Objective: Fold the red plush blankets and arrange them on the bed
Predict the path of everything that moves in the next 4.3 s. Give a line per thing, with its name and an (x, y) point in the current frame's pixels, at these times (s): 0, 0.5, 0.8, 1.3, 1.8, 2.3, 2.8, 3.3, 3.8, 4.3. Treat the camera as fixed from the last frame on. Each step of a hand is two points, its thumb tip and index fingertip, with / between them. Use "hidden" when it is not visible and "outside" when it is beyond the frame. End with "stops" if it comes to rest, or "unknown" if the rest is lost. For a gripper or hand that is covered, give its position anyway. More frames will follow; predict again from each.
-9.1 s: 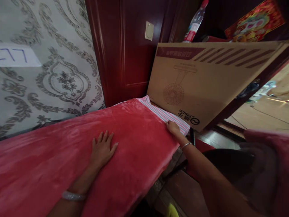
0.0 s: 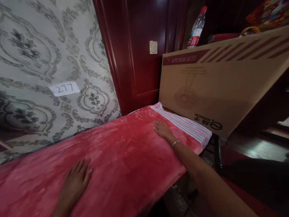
red plush blanket with striped edge: (84, 169) (89, 170) (90, 164) (93, 169) (100, 164) (100, 161) (102, 162) (105, 168) (103, 174) (94, 181)
left hand: (90, 170)/(89, 160) (90, 172)/(89, 162) (89, 173)/(89, 163) (89, 160)/(89, 155) (101, 148)/(99, 142) (101, 149)/(99, 142) (101, 148)/(100, 142) (104, 147)/(101, 141) stops
right hand: (153, 129)/(152, 125) (130, 137)/(128, 131) (149, 121)/(150, 118) (154, 117)/(155, 114) (134, 123)/(132, 120) (144, 114)/(142, 112) (148, 111)/(151, 109) (145, 115)/(146, 112) (133, 126)/(132, 122) (168, 124)/(169, 120)

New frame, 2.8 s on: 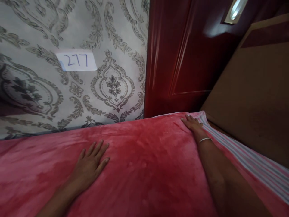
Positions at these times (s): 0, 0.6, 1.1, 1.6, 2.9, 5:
red plush blanket with striped edge: (104, 178) (106, 188) (99, 203) (84, 209) outside outside
left hand: (107, 158)/(107, 145) (110, 159)/(109, 146) (110, 159)/(110, 146) (110, 156)/(110, 143) outside outside
right hand: (182, 118)/(185, 115) (175, 122)/(176, 118) (158, 137)/(156, 128) (225, 154)/(224, 145) outside/(242, 204) (109, 196)/(116, 173)

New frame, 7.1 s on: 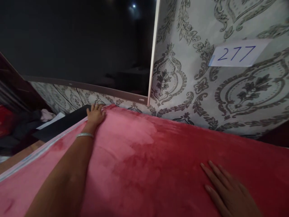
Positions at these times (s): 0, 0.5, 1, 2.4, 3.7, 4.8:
red plush blanket with striped edge: (185, 178) (185, 177) (186, 177) (182, 170) outside outside

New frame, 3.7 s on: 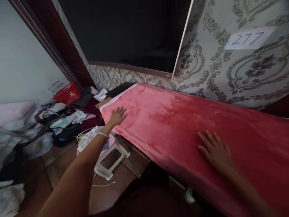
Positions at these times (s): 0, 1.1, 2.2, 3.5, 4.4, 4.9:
red plush blanket with striped edge: (203, 136) (201, 138) (192, 133) (197, 121) (199, 123) (199, 119)
left hand: (125, 115)/(126, 109) (158, 125)/(157, 116) (174, 132)/(175, 123) (194, 125)/(193, 117) (195, 125)/(192, 117) (189, 125)/(188, 116)
right hand: (199, 143)/(198, 133) (199, 144)/(199, 133) (219, 149)/(219, 138) outside outside outside

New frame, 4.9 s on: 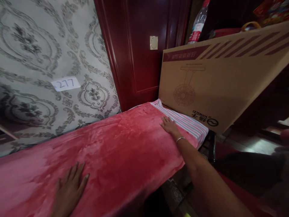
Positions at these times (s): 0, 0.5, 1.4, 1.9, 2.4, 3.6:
red plush blanket with striped edge: (86, 163) (88, 167) (95, 169) stops
left hand: (83, 176)/(82, 165) (84, 163)/(85, 156) (94, 158)/(93, 152) (93, 159)/(92, 152) (94, 159)/(92, 152) (90, 161)/(89, 154)
right hand: (160, 123)/(161, 118) (142, 128)/(142, 123) (159, 119)/(161, 116) (129, 131)/(127, 128) (158, 117)/(159, 114) unknown

